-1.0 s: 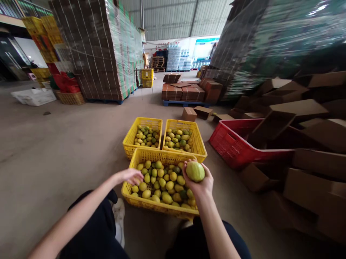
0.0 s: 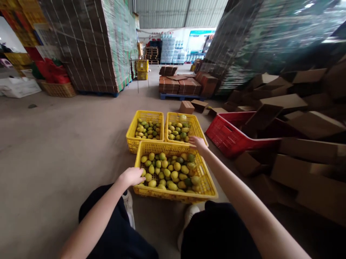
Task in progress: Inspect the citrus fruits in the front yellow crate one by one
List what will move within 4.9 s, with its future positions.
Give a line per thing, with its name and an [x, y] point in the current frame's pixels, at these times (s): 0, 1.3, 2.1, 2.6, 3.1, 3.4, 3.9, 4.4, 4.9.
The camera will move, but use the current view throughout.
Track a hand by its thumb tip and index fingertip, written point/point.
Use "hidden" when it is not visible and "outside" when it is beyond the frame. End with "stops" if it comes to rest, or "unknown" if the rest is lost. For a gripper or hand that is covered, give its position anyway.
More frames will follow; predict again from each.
large ridged yellow-green citrus fruit: hidden hidden hidden [161, 158] [150, 152] [151, 152] [156, 147] [162, 145] [173, 153]
small yellow citrus fruit: hidden hidden hidden hidden hidden hidden [177, 140] [176, 149] [193, 148]
left hand: [146, 178]/[143, 175] [153, 173]/[150, 171] unknown
right hand: [190, 136]/[189, 137] [182, 172]/[180, 170] [186, 172]/[184, 169] [181, 175]/[181, 173] [167, 186]/[168, 183] [168, 186]/[169, 183] [175, 141]/[174, 139] [174, 144]/[173, 146] [192, 140]/[191, 142]

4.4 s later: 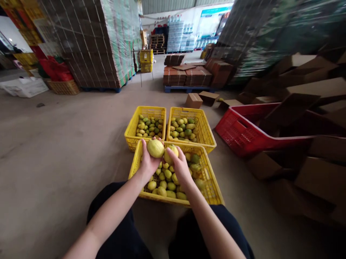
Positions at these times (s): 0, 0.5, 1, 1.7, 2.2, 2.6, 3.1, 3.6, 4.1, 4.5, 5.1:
large ridged yellow-green citrus fruit: [156, 148] [169, 158] [158, 153] [157, 154] [157, 156] [161, 157] [156, 161] [182, 148] [178, 150] [177, 152] [177, 154]
small yellow citrus fruit: [171, 154] [192, 153] [181, 157] [178, 159] [173, 153] [169, 149] [157, 147] [161, 148] [159, 148] [160, 157] [160, 154]
left hand: [144, 139]/[154, 139] [166, 152]/[171, 151] [153, 145]/[163, 145] [153, 145]/[161, 147] [154, 145]/[160, 146] [157, 148]/[163, 146] [152, 140]/[159, 141] [170, 156]/[164, 141] [164, 150]/[161, 142] [156, 144]/[164, 149] [160, 145]/[163, 148]
right hand: [168, 149]/[168, 149] [191, 143]/[191, 145] [182, 146]/[177, 147] [177, 149]/[176, 149] unknown

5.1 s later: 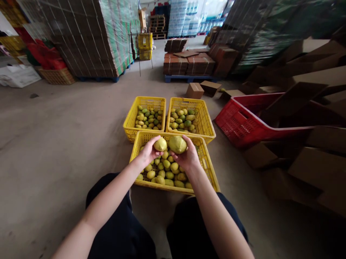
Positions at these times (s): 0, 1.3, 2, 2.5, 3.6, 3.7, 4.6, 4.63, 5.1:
large ridged yellow-green citrus fruit: [177, 145] [184, 147] [183, 145] [179, 148] [178, 146] [176, 145] stops
small yellow citrus fruit: [160, 145] [152, 144] [151, 141] [155, 143] [153, 144] [154, 144] [156, 143] [157, 142] [159, 142]
left hand: [160, 136]/[163, 138] [150, 136]/[155, 134] [149, 133]/[154, 133] [151, 134]/[156, 135] [150, 137]/[156, 135] [151, 134]/[156, 135] [151, 135]/[159, 134] [151, 135]/[159, 134] [156, 135]/[162, 132]
right hand: [182, 136]/[177, 139] [188, 140]/[180, 136] [189, 137]/[185, 137] [183, 140]/[179, 140] [183, 138]/[176, 140] [181, 140]/[176, 139] [178, 138]/[172, 138] stops

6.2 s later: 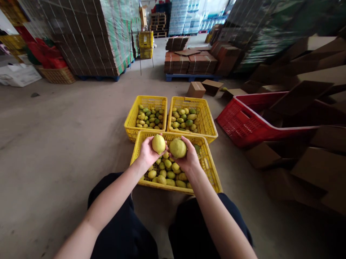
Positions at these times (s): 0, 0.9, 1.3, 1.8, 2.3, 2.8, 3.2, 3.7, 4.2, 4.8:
large ridged yellow-green citrus fruit: [178, 148] [177, 146] [177, 148] [180, 150] [177, 155] [178, 157] [174, 153] [172, 145] stops
small yellow citrus fruit: [158, 144] [158, 143] [156, 141] [155, 144] [164, 151] [164, 155] [161, 147] [155, 141] [157, 142] [158, 142]
left hand: [155, 137]/[160, 134] [154, 133]/[159, 135] [151, 133]/[159, 134] [153, 133]/[160, 135] [161, 140]/[169, 147] [161, 147]/[171, 152] [157, 133]/[164, 139] [150, 136]/[156, 133] [152, 137]/[157, 133] [153, 137]/[158, 135]
right hand: [181, 137]/[178, 140] [182, 138]/[178, 140] [182, 140]/[177, 141] [186, 137]/[177, 138] [186, 143]/[176, 144] [185, 146]/[173, 149] [181, 140]/[172, 143] [176, 138]/[171, 138] [176, 138]/[167, 141] [175, 138]/[166, 142]

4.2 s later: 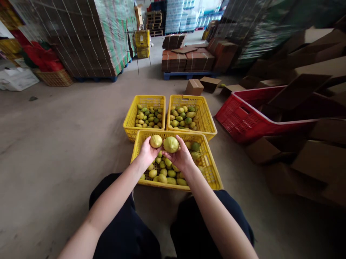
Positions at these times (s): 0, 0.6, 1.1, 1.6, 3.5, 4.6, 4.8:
large ridged yellow-green citrus fruit: [171, 145] [170, 145] [170, 145] [178, 139] [184, 136] [180, 143] [178, 145]
small yellow citrus fruit: [156, 141] [156, 141] [156, 141] [155, 134] [160, 133] [157, 140] [154, 141]
left hand: [151, 136]/[156, 132] [152, 136]/[156, 134] [152, 136]/[157, 134] [154, 130]/[156, 127] [164, 134]/[160, 126] [155, 129]/[157, 132] [152, 134]/[158, 135]
right hand: [174, 137]/[165, 139] [174, 137]/[165, 141] [173, 137]/[163, 139] [171, 139]/[177, 133] [176, 141]/[191, 133] [185, 135]/[180, 135] [181, 138]/[176, 138]

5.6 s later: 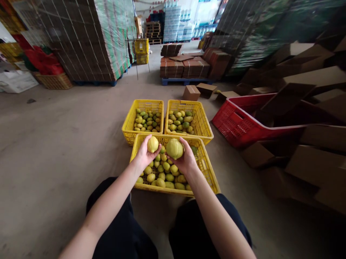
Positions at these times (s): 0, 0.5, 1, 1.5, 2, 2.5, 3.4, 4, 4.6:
large ridged yellow-green citrus fruit: [175, 149] [179, 147] [173, 145] [173, 144] [174, 145] [178, 142] [179, 142] [177, 148] [180, 145]
small yellow citrus fruit: [152, 145] [152, 144] [155, 141] [156, 141] [157, 141] [161, 141] [156, 138] [154, 143] [157, 142]
left hand: [150, 135]/[155, 137] [150, 137]/[156, 134] [151, 137]/[158, 134] [152, 137]/[159, 134] [154, 135]/[159, 134] [169, 147]/[165, 135] [154, 132]/[158, 127] [152, 135]/[159, 135] [152, 132]/[159, 126]
right hand: [178, 138]/[174, 141] [183, 138]/[173, 138] [178, 141]/[167, 140] [176, 140]/[173, 139] [178, 138]/[173, 139] [173, 145]/[182, 134] [181, 137]/[179, 136] [182, 138]/[177, 140] [187, 138]/[183, 133]

